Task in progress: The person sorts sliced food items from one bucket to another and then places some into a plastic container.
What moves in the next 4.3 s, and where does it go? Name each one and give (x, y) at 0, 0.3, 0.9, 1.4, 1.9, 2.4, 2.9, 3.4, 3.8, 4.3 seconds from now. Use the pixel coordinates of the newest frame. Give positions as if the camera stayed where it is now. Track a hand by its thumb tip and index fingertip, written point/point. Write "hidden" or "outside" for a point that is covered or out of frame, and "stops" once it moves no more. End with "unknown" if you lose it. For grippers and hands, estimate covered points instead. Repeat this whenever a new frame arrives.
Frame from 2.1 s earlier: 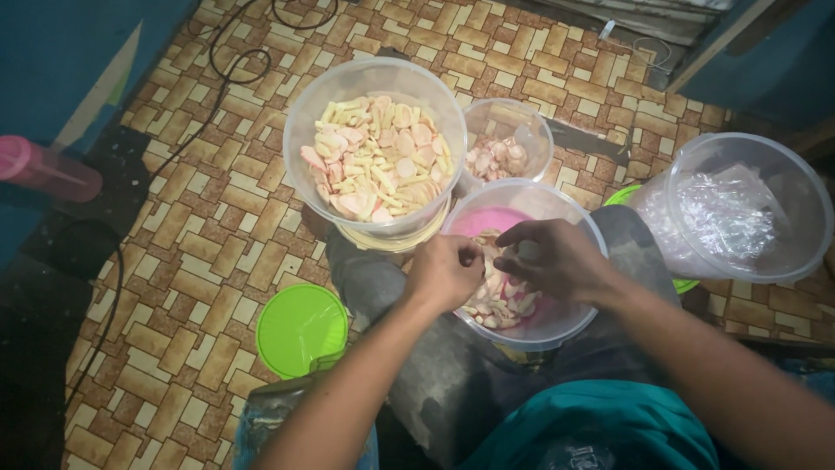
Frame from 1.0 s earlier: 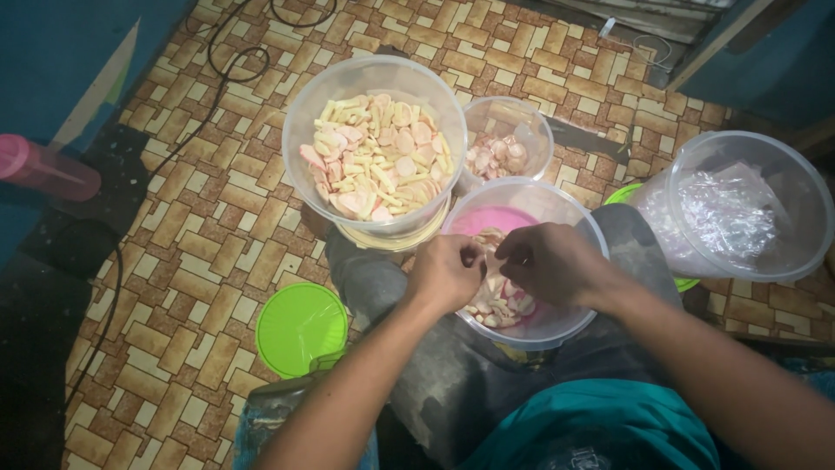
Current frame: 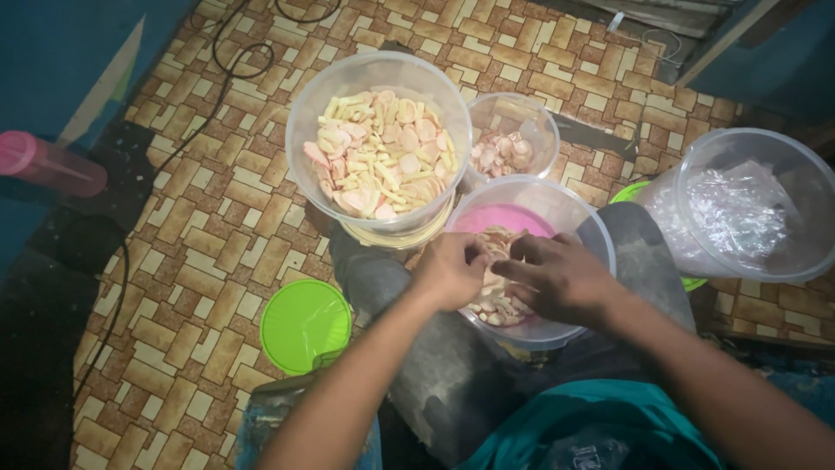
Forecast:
small clear plastic bag of pink and yellow slices: (491, 274) (497, 274) (504, 276) (490, 295) (510, 271) (511, 259) (506, 262) (506, 258) stops
left hand: (485, 259)/(489, 259) (490, 271)/(495, 270) (503, 268)/(506, 244) (510, 260)/(519, 249) (496, 248)/(502, 240) (494, 246)/(496, 238) (502, 245)/(499, 231) (524, 274)/(514, 241) (507, 261)/(500, 229) (519, 270)/(508, 234)
right hand: (507, 287)/(499, 273) (509, 300)/(502, 291) (522, 265)/(518, 262) (526, 299)/(525, 282) (538, 266)/(534, 261) (544, 245)/(539, 218) (533, 270)/(523, 249) (527, 270)/(536, 259) (563, 288)/(557, 243) (544, 248)/(540, 241)

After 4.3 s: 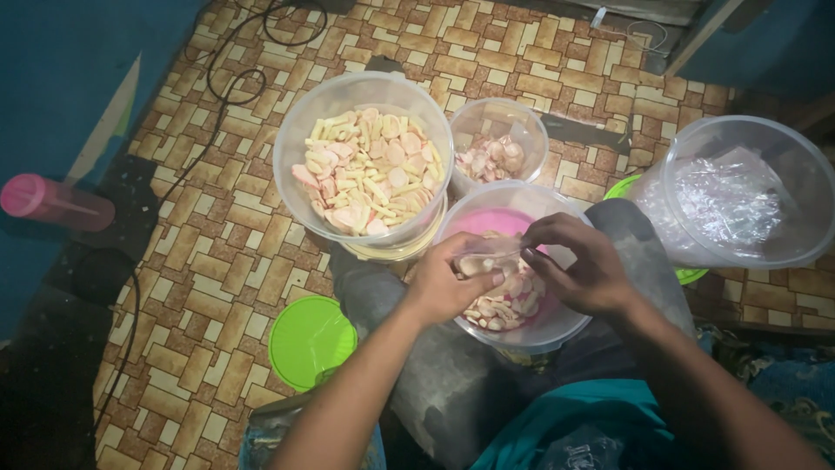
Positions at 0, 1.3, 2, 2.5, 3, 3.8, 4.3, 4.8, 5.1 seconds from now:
small clear plastic bag of pink and yellow slices: (488, 261) (505, 266) (518, 264) (528, 159) hidden hidden hidden hidden hidden
left hand: (503, 277)/(491, 241) (504, 285)/(503, 283) (496, 274)/(484, 275) (461, 258)/(461, 232) (478, 297)/(479, 271) (474, 297)/(476, 272) (491, 290)/(497, 272) (793, 186)/(752, 145) (762, 172)/(768, 171)
right hand: (525, 253)/(520, 246) (513, 284)/(510, 285) (549, 258)/(550, 263) (570, 126)/(578, 163) (741, 149)/(741, 178) (670, 204)/(675, 205) (762, 178)/(755, 179) (809, 173)/(813, 156) (800, 183)/(797, 153)

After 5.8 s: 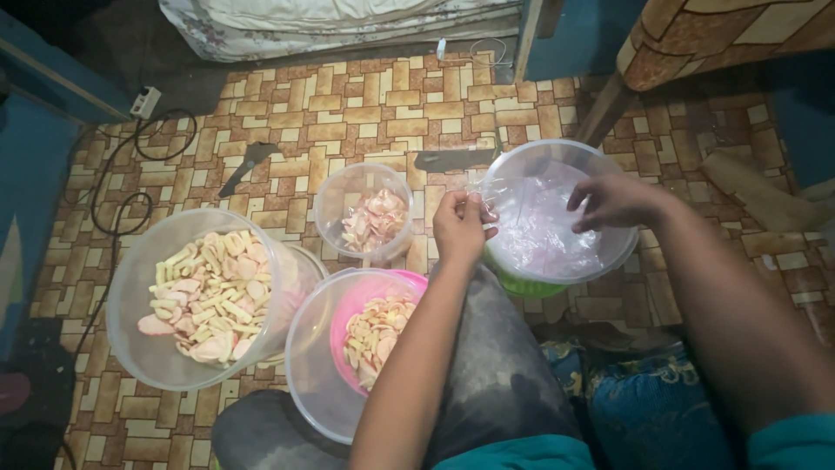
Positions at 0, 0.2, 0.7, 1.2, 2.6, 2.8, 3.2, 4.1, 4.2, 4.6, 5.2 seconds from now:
small clear plastic bag for yellow sticks: (498, 202) (498, 204) (422, 254) (250, 387) (223, 403) (227, 405) (248, 400) (284, 389) (287, 386) (257, 399) (260, 395)
handful of yellow sticks and pale slices: hidden hidden hidden hidden hidden hidden (358, 352) (296, 379) (295, 373) (251, 392) (231, 399)
left hand: (474, 197)/(478, 199) (479, 202)/(475, 199) (408, 269)/(392, 259) (263, 390)/(249, 366) (219, 385)/(205, 378) (218, 386)/(207, 381) (236, 393)/(236, 377) (292, 391)/(271, 379) (291, 387)/(271, 375) (269, 401)/(241, 378) (269, 395)/(246, 366)
right hand: (576, 232)/(571, 210) (549, 217)/(545, 191) (446, 255)/(450, 254) (248, 401)/(262, 397) (379, 374)/(382, 351) (384, 379)/(385, 356) (362, 369)/(358, 356) (297, 391)/(307, 381) (298, 383)/(312, 381) (249, 421)/(270, 395) (240, 434)/(237, 386)

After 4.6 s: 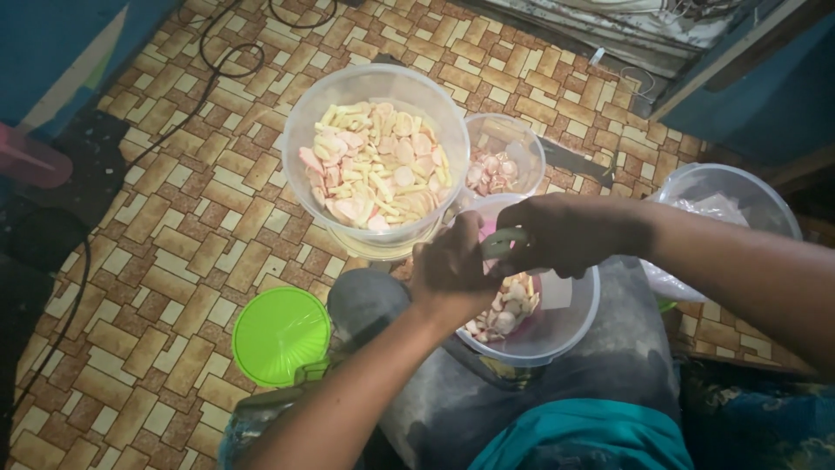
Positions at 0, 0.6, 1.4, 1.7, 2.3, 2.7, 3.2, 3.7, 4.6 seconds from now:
small clear plastic bag for yellow sticks: (488, 255) (492, 253) (486, 246) (479, 242) (481, 239) (479, 237) (483, 243) (483, 241) (492, 243)
handful of yellow sticks and pale slices: (504, 243) (506, 236) (501, 221) (495, 220) (498, 215) (530, 203) (545, 203) (535, 207) (540, 198)
left hand: (505, 261)/(477, 229) (510, 254)/(485, 220) (512, 252)/(475, 222) (508, 235)/(461, 220) (504, 236)/(459, 219) (504, 243)/(463, 221) (503, 235)/(466, 219) (505, 240)/(470, 220) (506, 240)/(476, 218)
right hand: (506, 265)/(508, 256) (517, 269)/(504, 229) (502, 238)/(494, 222) (496, 236)/(488, 215) (499, 244)/(488, 211) (521, 220)/(501, 202) (533, 222)/(516, 192) (503, 241)/(510, 198) (520, 246)/(515, 195)

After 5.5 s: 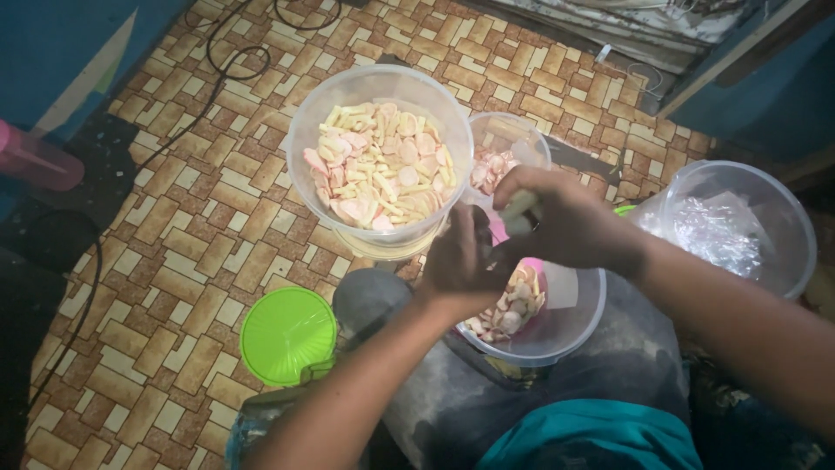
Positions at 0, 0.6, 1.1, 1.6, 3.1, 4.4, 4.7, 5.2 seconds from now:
handful of yellow sticks and pale slices: (519, 211) (519, 212) (512, 219) (520, 225) (492, 225) (518, 202) hidden hidden
left hand: (519, 239)/(482, 227) (518, 233)/(475, 222) (527, 245)/(484, 216) (523, 249)/(481, 210) (515, 254)/(484, 205) (506, 244)/(497, 211) (506, 239)/(481, 200) (521, 245)/(496, 202)
right hand: (502, 253)/(492, 206) (519, 221)/(494, 210) (483, 245)/(467, 217) (518, 240)/(502, 210) (505, 250)/(509, 248) (485, 244)/(486, 200) (519, 193)/(490, 200) (505, 238)/(494, 233)

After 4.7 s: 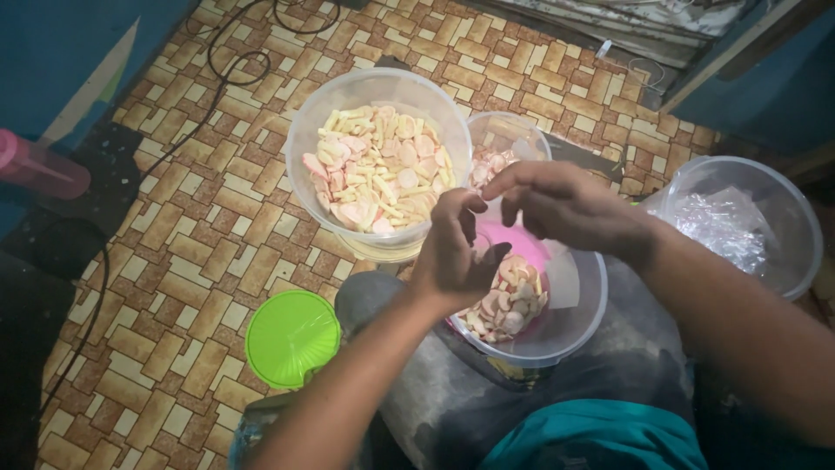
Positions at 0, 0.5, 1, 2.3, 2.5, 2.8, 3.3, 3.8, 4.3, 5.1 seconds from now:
small clear plastic bag for yellow sticks: (480, 232) (485, 233) (485, 241) (467, 252) (468, 246) (469, 223) (478, 213) (482, 197) (474, 192) (462, 193)
left hand: (502, 238)/(476, 200) (516, 244)/(491, 201) (518, 258)/(488, 208) (459, 227)/(441, 174) (464, 226)/(443, 172) (491, 252)/(490, 201) (483, 229)/(479, 177) (476, 219)/(469, 178) (472, 212)/(468, 184) (486, 216)/(459, 164)
right hand: (512, 192)/(484, 200) (498, 238)/(487, 233) (494, 250)/(483, 247) (487, 239)/(472, 223) (485, 226)/(465, 209) (497, 213)/(488, 217) (505, 195)/(499, 192) (511, 194)/(506, 181) (499, 189)/(497, 173) (500, 195)/(488, 200)

